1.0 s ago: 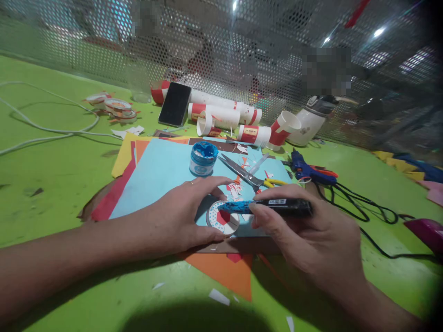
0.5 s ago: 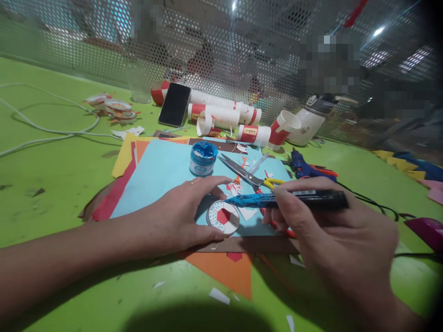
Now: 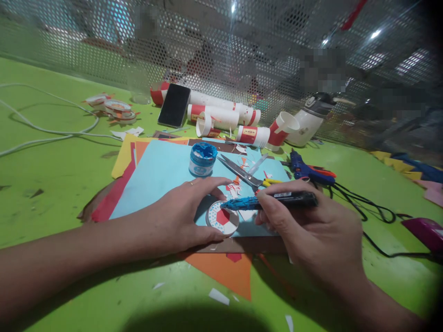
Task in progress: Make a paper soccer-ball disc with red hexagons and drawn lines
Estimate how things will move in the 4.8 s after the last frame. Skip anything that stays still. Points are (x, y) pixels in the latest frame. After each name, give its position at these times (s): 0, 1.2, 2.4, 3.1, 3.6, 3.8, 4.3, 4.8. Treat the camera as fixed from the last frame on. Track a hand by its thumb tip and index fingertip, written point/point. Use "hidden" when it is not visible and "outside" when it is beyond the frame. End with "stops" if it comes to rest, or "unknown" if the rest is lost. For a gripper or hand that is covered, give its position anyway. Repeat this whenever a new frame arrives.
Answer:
black marker with blue paint-covered tip: (269, 201) (290, 197) (265, 204) (264, 205) (274, 201) (269, 201) stops
right hand: (262, 198)/(261, 198) (277, 189)/(279, 196) (255, 199)/(257, 204) (253, 200)/(257, 206) (262, 192)/(267, 202) (262, 194)/(264, 202) (257, 195)/(262, 202) (258, 199)/(261, 206)

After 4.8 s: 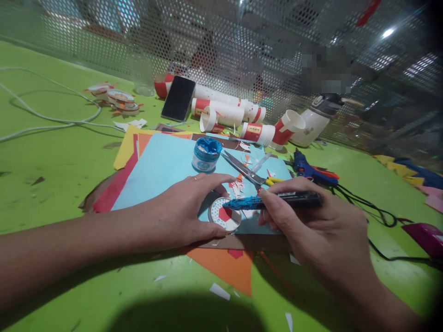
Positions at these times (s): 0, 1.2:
black marker with blue paint-covered tip: (273, 201) (303, 191)
right hand: (263, 196)/(266, 204) (304, 174)/(295, 186)

